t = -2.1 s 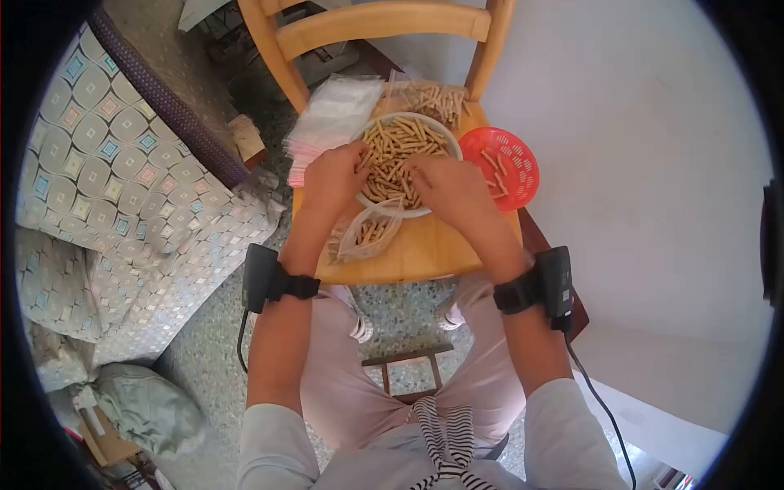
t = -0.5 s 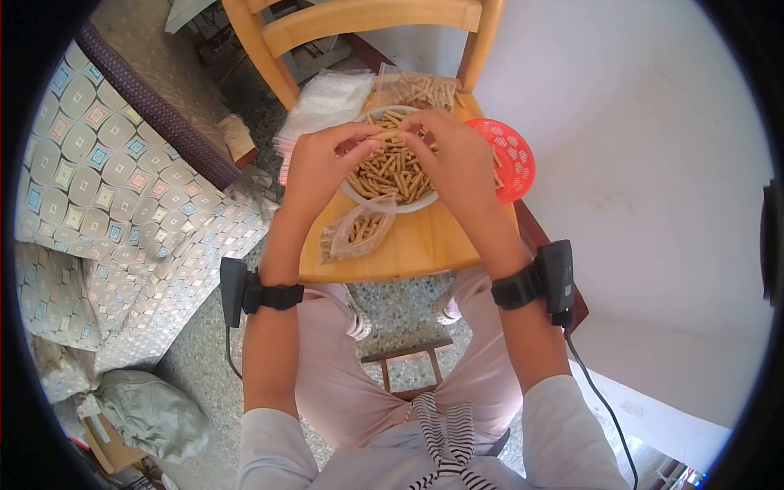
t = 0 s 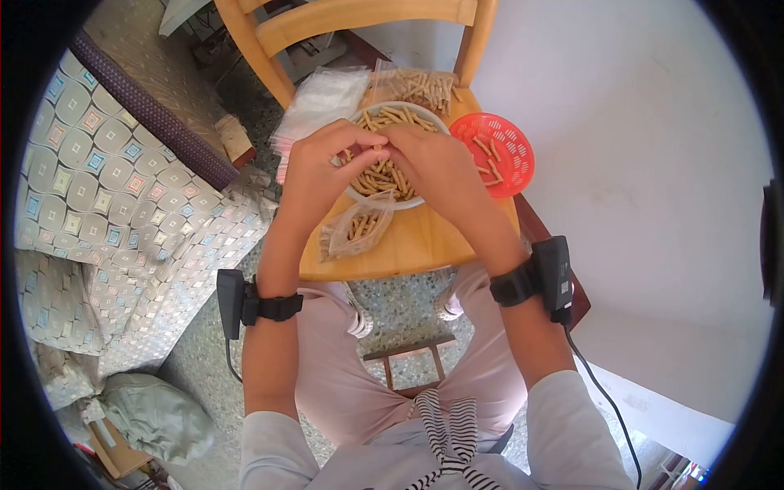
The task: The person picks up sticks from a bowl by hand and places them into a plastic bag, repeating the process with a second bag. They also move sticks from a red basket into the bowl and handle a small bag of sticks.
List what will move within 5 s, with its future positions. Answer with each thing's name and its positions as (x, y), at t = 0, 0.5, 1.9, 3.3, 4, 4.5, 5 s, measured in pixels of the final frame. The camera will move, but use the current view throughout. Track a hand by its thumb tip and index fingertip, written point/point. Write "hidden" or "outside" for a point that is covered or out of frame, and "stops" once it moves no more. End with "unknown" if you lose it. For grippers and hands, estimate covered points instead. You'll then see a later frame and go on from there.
short tan stick: hidden hidden (388, 159) (372, 135) (375, 138) (375, 149) hidden
left hand: (383, 156)/(381, 141) (368, 147)/(368, 135) (376, 171)/(373, 156) (377, 141)/(369, 129) (383, 145)/(379, 132) (343, 136)/(346, 129) (371, 218)/(366, 206)
right hand: (387, 153)/(393, 146) (379, 154)/(386, 140) (407, 169)/(405, 164) (379, 146)/(376, 130) (380, 146)/(397, 135) (388, 158)/(400, 156) (391, 204)/(402, 191)

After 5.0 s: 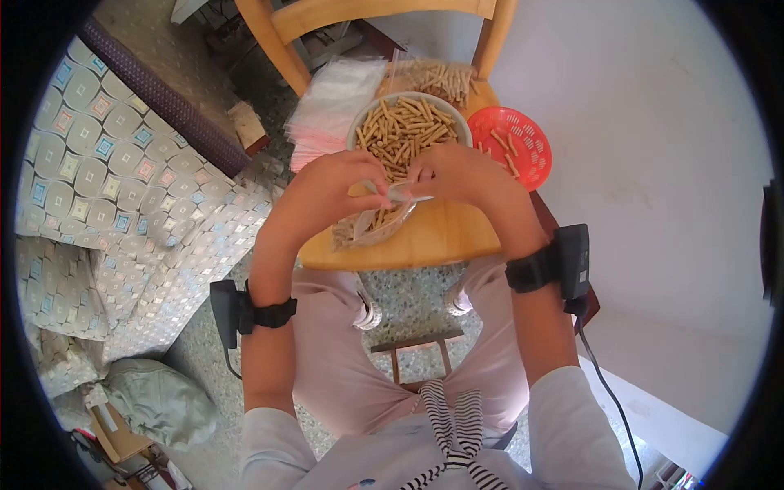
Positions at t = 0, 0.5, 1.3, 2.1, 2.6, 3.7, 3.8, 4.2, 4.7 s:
small clear plastic bag of sticks: (372, 220) (353, 205) (353, 218) stops
short tan stick: hidden hidden hidden hidden (391, 157) (380, 136) (378, 127) (387, 128) (393, 128)
left hand: (386, 207)/(380, 195) (333, 168)/(347, 156) (334, 157)/(336, 142) (383, 158)/(384, 145) (380, 161)/(384, 140) (388, 147)/(383, 132) (386, 141)/(381, 126) (373, 133)/(371, 120) (389, 138)/(388, 124)
right hand: (406, 194)/(417, 182) (366, 170)/(369, 163) (415, 164)/(408, 155) (404, 184)/(403, 177) (408, 162)/(407, 155) (387, 141)/(388, 136) (386, 137)/(390, 130) (397, 134)/(397, 122) (393, 137)/(393, 127)

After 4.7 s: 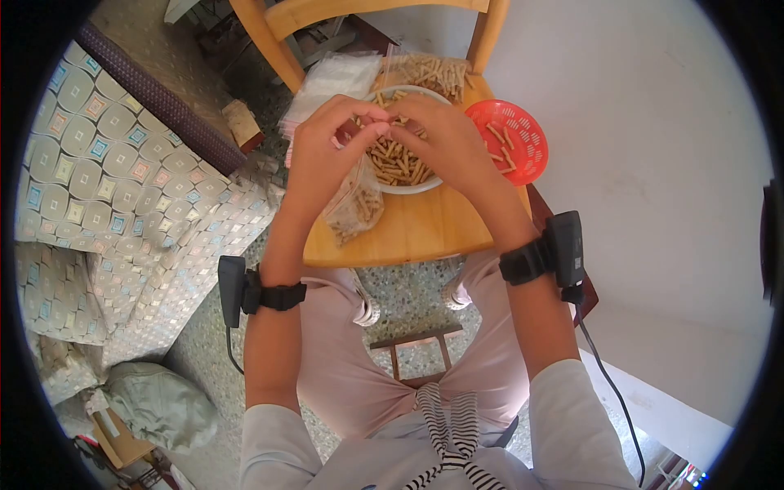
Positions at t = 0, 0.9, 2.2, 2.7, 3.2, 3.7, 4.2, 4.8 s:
small clear plastic bag of sticks: (355, 206) (352, 204) (344, 193) stops
left hand: (386, 132)/(385, 118) (344, 176)/(345, 170) (319, 144)/(322, 139) (351, 145)/(352, 121) (362, 137)/(359, 122) (374, 137)/(371, 125) (382, 140)/(376, 119) (341, 137)/(336, 132)
right hand: (389, 131)/(389, 121) (412, 154)/(417, 151) (388, 125)/(387, 116) (386, 125)/(385, 114) (389, 124)/(386, 112) (393, 133)/(393, 120) (384, 133)/(384, 119) (382, 136)/(385, 122)

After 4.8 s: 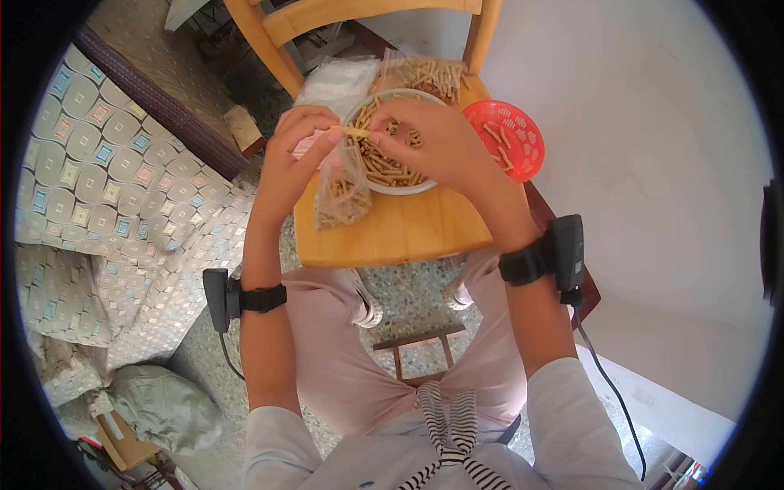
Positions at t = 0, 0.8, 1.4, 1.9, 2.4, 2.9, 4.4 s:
short tan stick: hidden hidden hidden (379, 109) (366, 126) (371, 120) hidden
left hand: (338, 141)/(334, 135) (338, 175)/(344, 143) (359, 155)/(350, 153) (379, 140)/(376, 103) (367, 135)/(363, 122) (366, 132)/(361, 122) (335, 184)/(335, 176)
right hand: (377, 139)/(380, 125) (412, 166)/(398, 147) (416, 148)/(408, 139) (393, 121)/(397, 113) (372, 133)/(373, 118) (390, 127)/(395, 112) (388, 164)/(380, 154)

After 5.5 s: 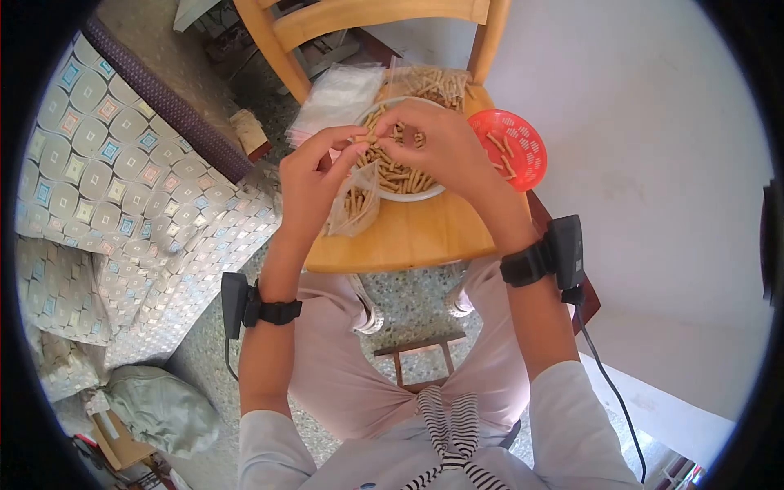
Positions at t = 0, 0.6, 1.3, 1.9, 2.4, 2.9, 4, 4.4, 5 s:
short tan stick: (365, 138) (371, 140) (365, 136) (371, 170) hidden hidden hidden hidden hidden
short tan stick: hidden hidden hidden hidden hidden hidden (368, 156) (397, 148) (429, 179)
left hand: (363, 149)/(359, 127) (364, 149)/(359, 134) (358, 149)/(353, 136) (360, 196)/(360, 179) (351, 176)/(368, 162) (373, 177)/(381, 165) (378, 160)/(377, 146) (385, 152)/(383, 147) (427, 184)/(426, 172)
right hand: (384, 148)/(384, 132) (385, 155)/(384, 138) (383, 143)/(383, 130) (375, 180)/(376, 164) (412, 153)/(402, 141) (425, 172)/(418, 167) (375, 160)/(370, 144) (406, 161)/(408, 152) (427, 188)/(429, 175)

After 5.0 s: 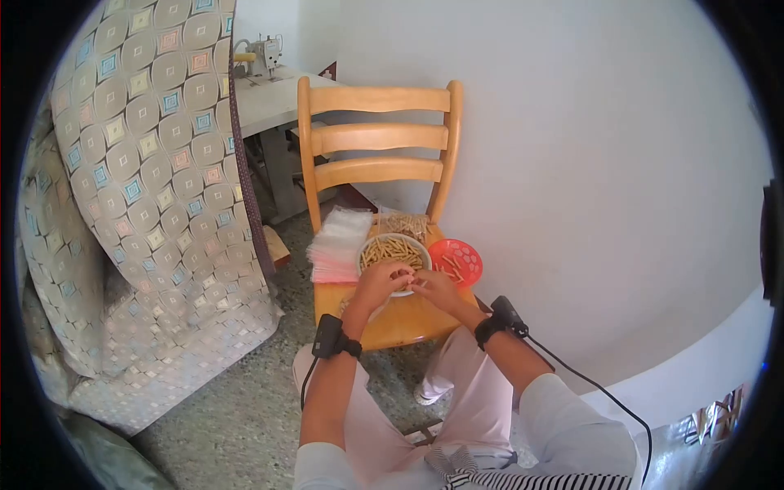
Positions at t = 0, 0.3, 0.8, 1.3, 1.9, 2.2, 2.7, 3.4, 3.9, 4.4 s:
small clear plastic bag of sticks: (371, 310) (371, 310) (369, 296) stops
short tan stick: hidden hidden hidden hidden hidden (382, 264) (376, 243) (378, 240) (374, 246) (375, 275)
left hand: (411, 281)/(409, 275) (384, 274)/(382, 257) (365, 273)/(363, 264) (366, 269)/(363, 263) (365, 258)/(357, 257) (375, 262)/(367, 253) (373, 251)/(372, 242) (377, 245)/(376, 236) (371, 251)/(369, 239) (362, 281)/(368, 271)
right hand: (409, 287)/(409, 280) (402, 279)/(403, 274) (388, 285)/(379, 278) (380, 264)/(379, 262) (389, 288)/(389, 284) (387, 265)/(390, 264) (379, 246)/(381, 245) (379, 248)/(380, 245) (381, 252)/(382, 248) (387, 283)/(389, 278)

